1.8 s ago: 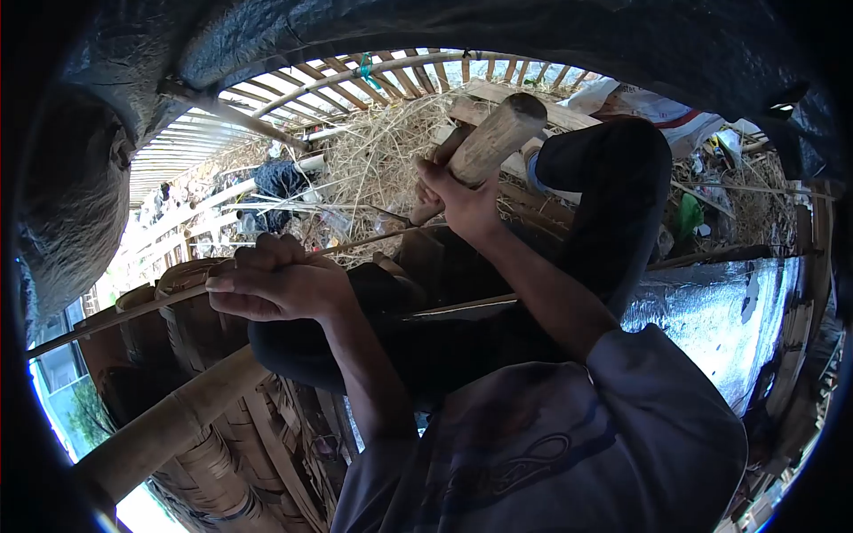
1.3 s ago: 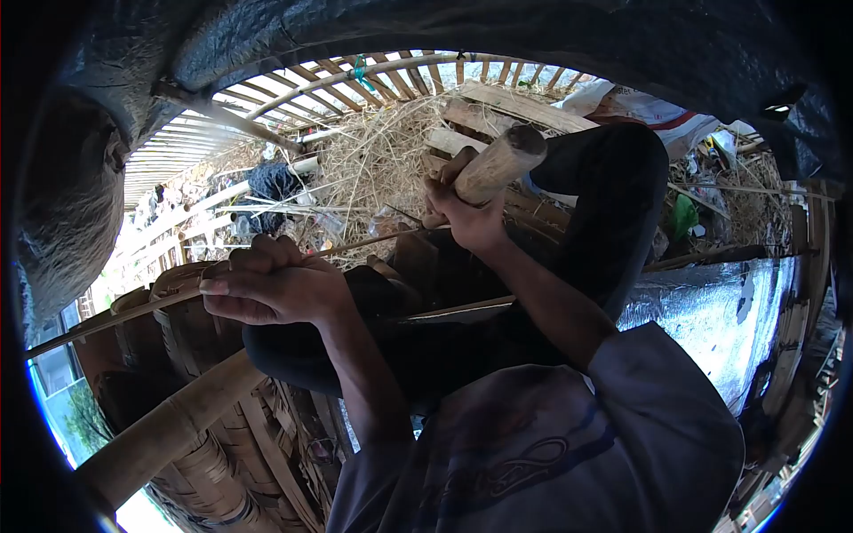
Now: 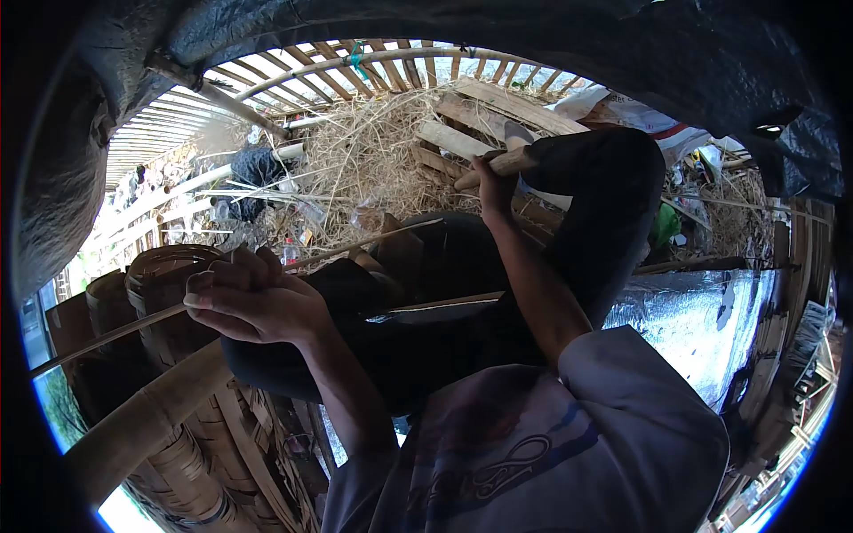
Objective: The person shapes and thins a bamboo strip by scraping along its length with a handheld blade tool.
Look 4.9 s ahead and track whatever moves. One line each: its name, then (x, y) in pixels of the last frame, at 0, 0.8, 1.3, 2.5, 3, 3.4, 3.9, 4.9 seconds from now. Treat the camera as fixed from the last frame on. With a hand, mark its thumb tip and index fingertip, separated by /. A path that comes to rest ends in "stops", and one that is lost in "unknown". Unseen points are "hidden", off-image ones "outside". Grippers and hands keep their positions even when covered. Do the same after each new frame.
long thin bamboo strip: (180, 309) (182, 309) (187, 314) (187, 317) (185, 317) (269, 260) (276, 258) (277, 272)
knife with thick wooden handle: (490, 169) (484, 194) (480, 198) (457, 217) (454, 222) (451, 203) (457, 195) (446, 199)
left hand: (191, 294)/(216, 280) (194, 293)/(220, 278) (203, 297)/(223, 281) (202, 309)/(223, 284) (204, 302)/(226, 286) (225, 269)/(235, 248) (315, 243)/(309, 231) (340, 249)/(332, 243)
right hand: (477, 158)/(482, 162) (465, 193)/(468, 198) (464, 200)/(467, 208) (448, 230)/(454, 231) (447, 239)/(453, 240) (443, 216)/(453, 211) (447, 210)/(456, 206) (438, 217)/(445, 208)

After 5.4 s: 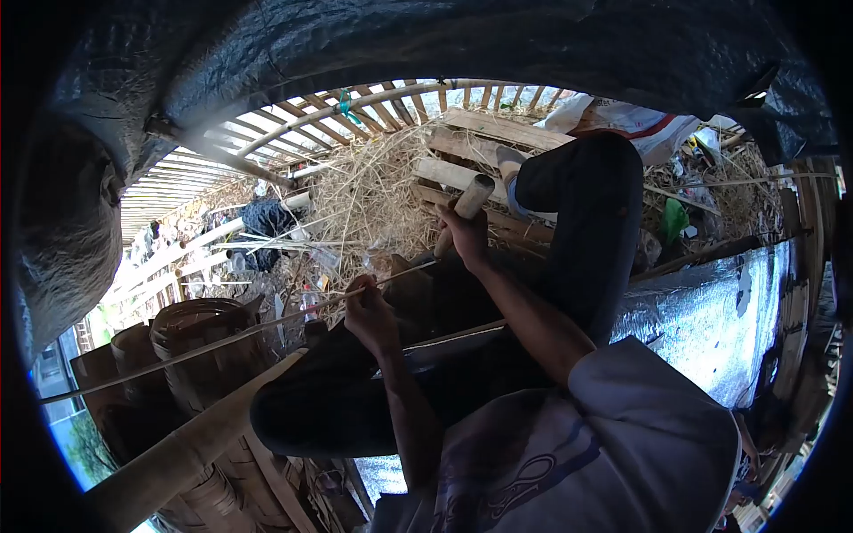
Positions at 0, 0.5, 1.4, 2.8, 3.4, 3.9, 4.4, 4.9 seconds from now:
knife with thick wooden handle: (462, 211) (442, 225) (433, 231) (439, 216) (439, 226) (435, 214) (448, 215) (459, 219)
right hand: (440, 208)/(446, 215) (410, 228)/(420, 226) (409, 238)/(416, 233) (415, 230)/(422, 232) (422, 235)/(425, 234) (419, 232)/(426, 232) (430, 225)/(438, 233) (444, 223)/(449, 231)

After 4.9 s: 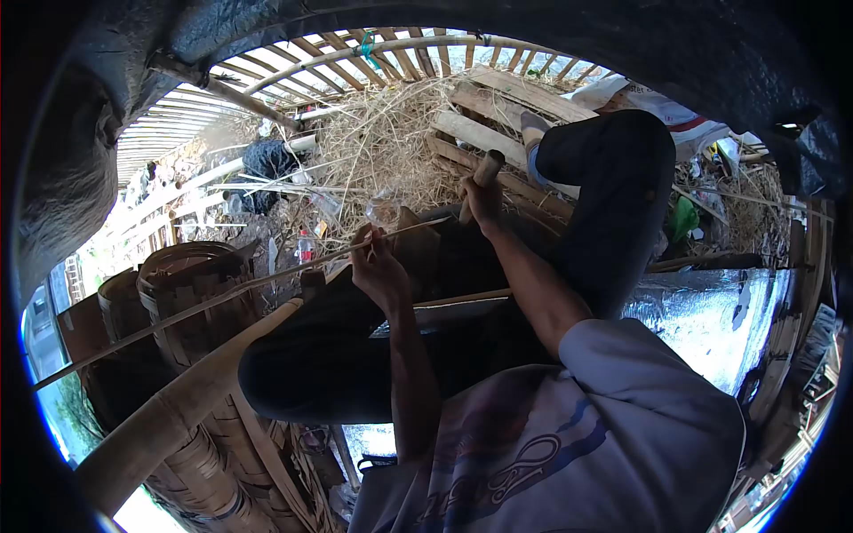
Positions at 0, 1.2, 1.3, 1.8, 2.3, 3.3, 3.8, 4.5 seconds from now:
long thin bamboo strip: (267, 278) (276, 214) (273, 216) (263, 224) (339, 205) (349, 209) (364, 203) (365, 214)
knife with thick wooden handle: (481, 179) (473, 174) (458, 189) (429, 250) (417, 248) (430, 228) (420, 243) (438, 287)
left hand: (376, 233)/(372, 225) (349, 228)/(332, 217) (344, 229)/(329, 217) (294, 230)/(285, 224) (369, 226)/(376, 216) (371, 229)/(378, 220) (387, 233)/(394, 220) (387, 235)/(396, 238)
right hand: (465, 181)/(468, 190) (454, 176)/(461, 177) (433, 194)/(442, 191) (417, 282)/(420, 271) (408, 272)/(413, 260) (413, 259)/(426, 250) (419, 275)/(417, 262) (436, 326)/(438, 287)

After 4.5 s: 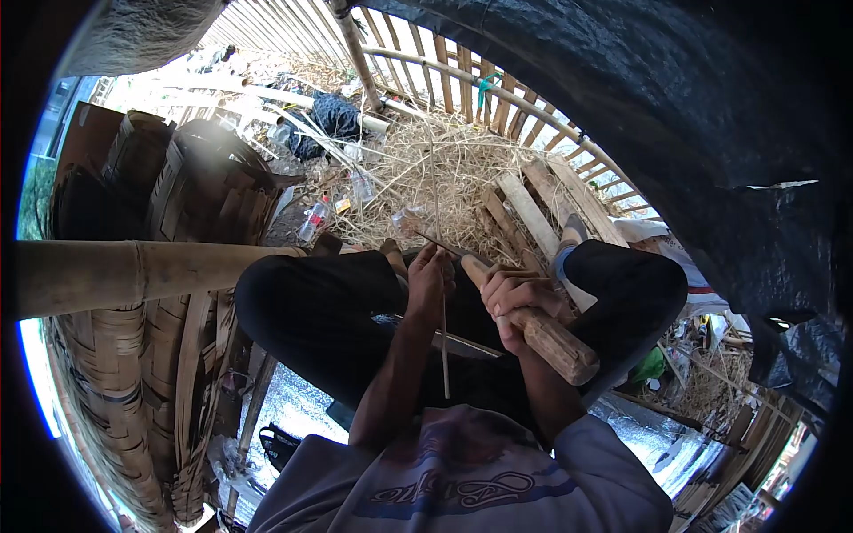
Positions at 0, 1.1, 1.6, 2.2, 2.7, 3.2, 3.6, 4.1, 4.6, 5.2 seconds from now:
long thin bamboo strip: (437, 220) (440, 222) (454, 224) (452, 214) (442, 238) (410, 223) (367, 175) (326, 190) (330, 178) (348, 201)
knife with thick wooden handle: (513, 306) (492, 311) (497, 312) (507, 302) (463, 318) (450, 317) (456, 296) (453, 270) (479, 253) (539, 233)
left hand: (443, 247)/(451, 254) (444, 257)/(450, 259) (450, 261)/(457, 259) (446, 258)/(453, 255) (438, 255)/(443, 251) (418, 234)/(421, 248) (406, 213)/(413, 214) (269, 152)/(284, 138) (367, 182)/(367, 171) (395, 210)/(392, 196)
right hand: (503, 334)/(505, 307) (464, 319)/(479, 307) (469, 326)/(481, 311) (476, 308)/(489, 298) (448, 332)/(458, 317) (452, 338)/(455, 325) (469, 313)/(473, 302) (465, 285)/(466, 270) (475, 267)/(482, 256) (520, 238)/(523, 234)

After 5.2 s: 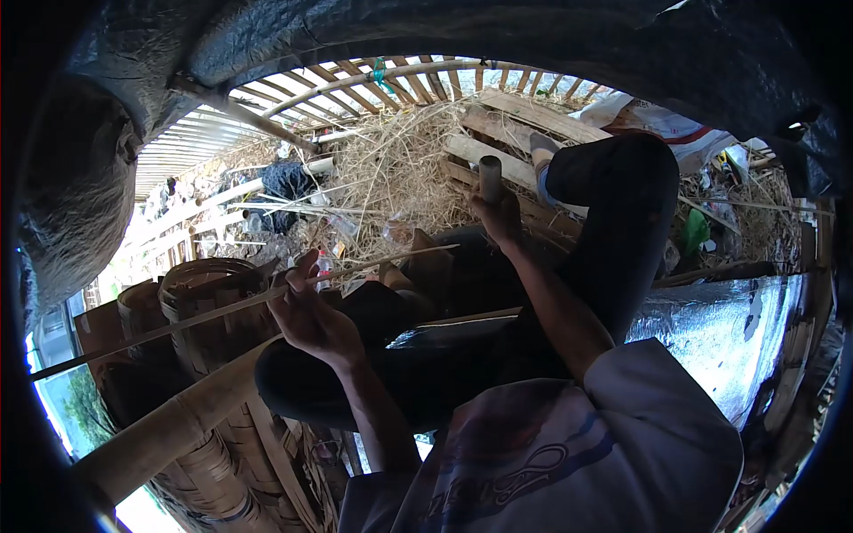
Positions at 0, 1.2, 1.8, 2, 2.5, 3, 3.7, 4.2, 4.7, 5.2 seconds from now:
long thin bamboo strip: (260, 298) (256, 302) (256, 293) (255, 293) (257, 328) (264, 340) stops
knife with thick wooden handle: (489, 183) (500, 211) (497, 206) (498, 194) (466, 226) (468, 234) (476, 225) (474, 226) (471, 235) (473, 218)
left hand: (296, 281)/(294, 267) (287, 286)/(286, 274) (288, 279)/(291, 268) (284, 281)/(289, 269) (277, 310)/(277, 305) (279, 324)/(278, 320) (279, 320)/(285, 319) stops
right hand: (472, 200)/(477, 193) (484, 214)/(488, 209) (490, 212)/(491, 210) (487, 202)/(490, 198) (452, 238)/(456, 226) (453, 241)/(456, 232) (467, 234)/(467, 226) (463, 237)/(463, 229) (460, 246)/(462, 241) (462, 233)/(462, 224)

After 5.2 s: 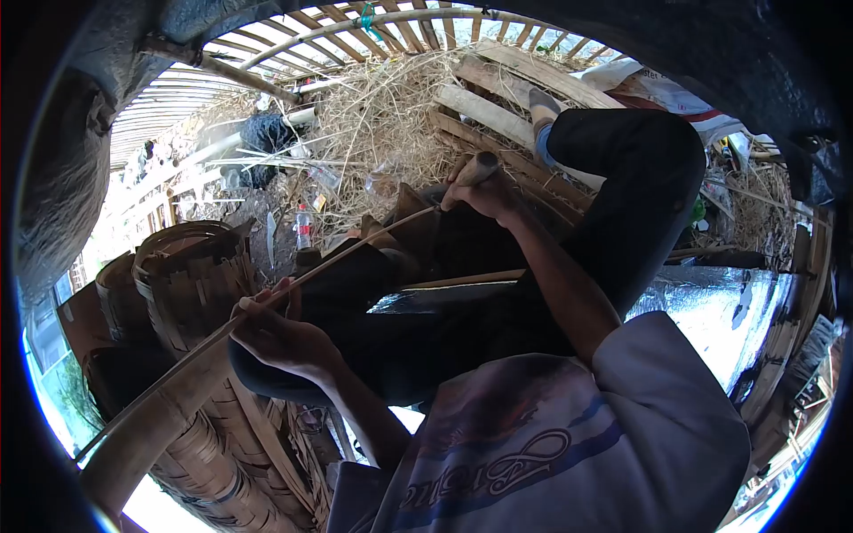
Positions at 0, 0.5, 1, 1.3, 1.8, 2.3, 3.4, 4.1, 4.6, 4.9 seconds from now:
long thin bamboo strip: (237, 321) (242, 315) (239, 313) (238, 311) (231, 289) (230, 283) (229, 283) (232, 248) (297, 245) (301, 248)
left hand: (247, 303)/(257, 299) (249, 301)/(258, 296) (248, 295)/(260, 292) (246, 293)/(259, 289) (248, 277)/(246, 272) (276, 259)/(266, 260) (254, 269)/(255, 253) (243, 229)/(246, 200) (353, 182)/(350, 168) (351, 182)/(346, 171)

